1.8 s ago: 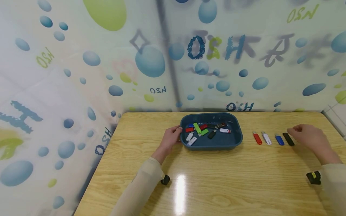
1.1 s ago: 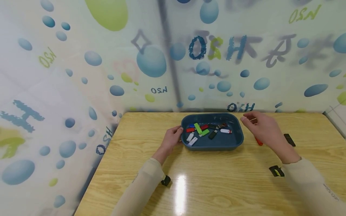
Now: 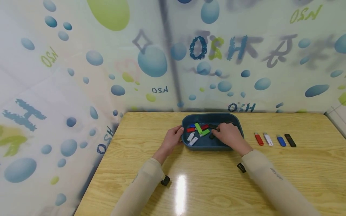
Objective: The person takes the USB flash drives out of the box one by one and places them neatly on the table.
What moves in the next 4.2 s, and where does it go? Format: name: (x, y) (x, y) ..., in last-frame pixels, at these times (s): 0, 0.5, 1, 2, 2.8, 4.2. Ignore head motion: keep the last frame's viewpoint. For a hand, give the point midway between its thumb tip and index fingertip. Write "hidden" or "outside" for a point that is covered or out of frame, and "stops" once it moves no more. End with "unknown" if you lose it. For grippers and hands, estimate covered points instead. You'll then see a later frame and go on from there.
black USB flash drive: (212, 136) (212, 134) (213, 131) (220, 125) (240, 124) (287, 129)
right hand: (213, 136) (211, 136) (211, 136) (217, 129) (235, 126) (285, 131)

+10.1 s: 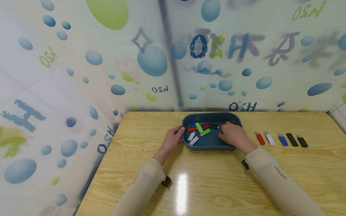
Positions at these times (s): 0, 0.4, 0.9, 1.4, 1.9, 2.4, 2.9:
white USB flash drive with red trim: hidden hidden hidden hidden (227, 126) (241, 121) (259, 121)
right hand: (220, 136) (218, 135) (221, 134) (223, 134) (224, 127) (236, 122) (254, 122)

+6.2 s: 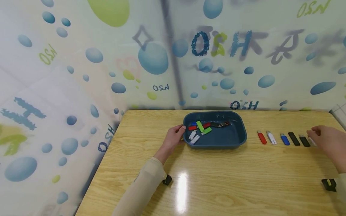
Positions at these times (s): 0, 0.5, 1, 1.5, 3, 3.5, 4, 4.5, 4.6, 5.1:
dark red and metal USB flash drive: (225, 124) (225, 124) (225, 124) hidden hidden hidden (224, 120) (234, 120) (236, 120) (255, 123)
right hand: (310, 132) (274, 120) (241, 116) (224, 123) (222, 125) (222, 125) (223, 125) (228, 122) (230, 122) (247, 124)

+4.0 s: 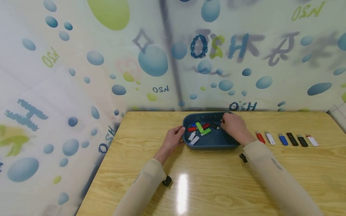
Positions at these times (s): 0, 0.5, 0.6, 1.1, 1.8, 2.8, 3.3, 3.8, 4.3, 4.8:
dark red and metal USB flash drive: (223, 121) (232, 120) (235, 121) (253, 123) (270, 134) (266, 150) (266, 151) stops
right hand: (222, 125) (226, 123) (228, 123) (245, 125) (263, 136) (262, 152) (262, 153) (263, 143) (241, 131) (223, 130)

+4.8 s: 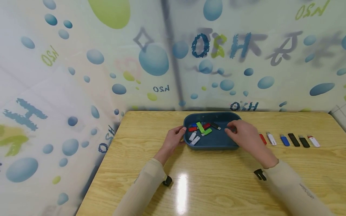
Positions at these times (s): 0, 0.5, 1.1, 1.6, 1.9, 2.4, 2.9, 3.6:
green USB flash drive: (207, 132) (207, 132) (207, 132) (206, 134) (205, 135) (205, 135) (208, 133) (218, 130)
right hand: (224, 130) (211, 131) (203, 133) (202, 136) (200, 136) (201, 136) (203, 135) (211, 132)

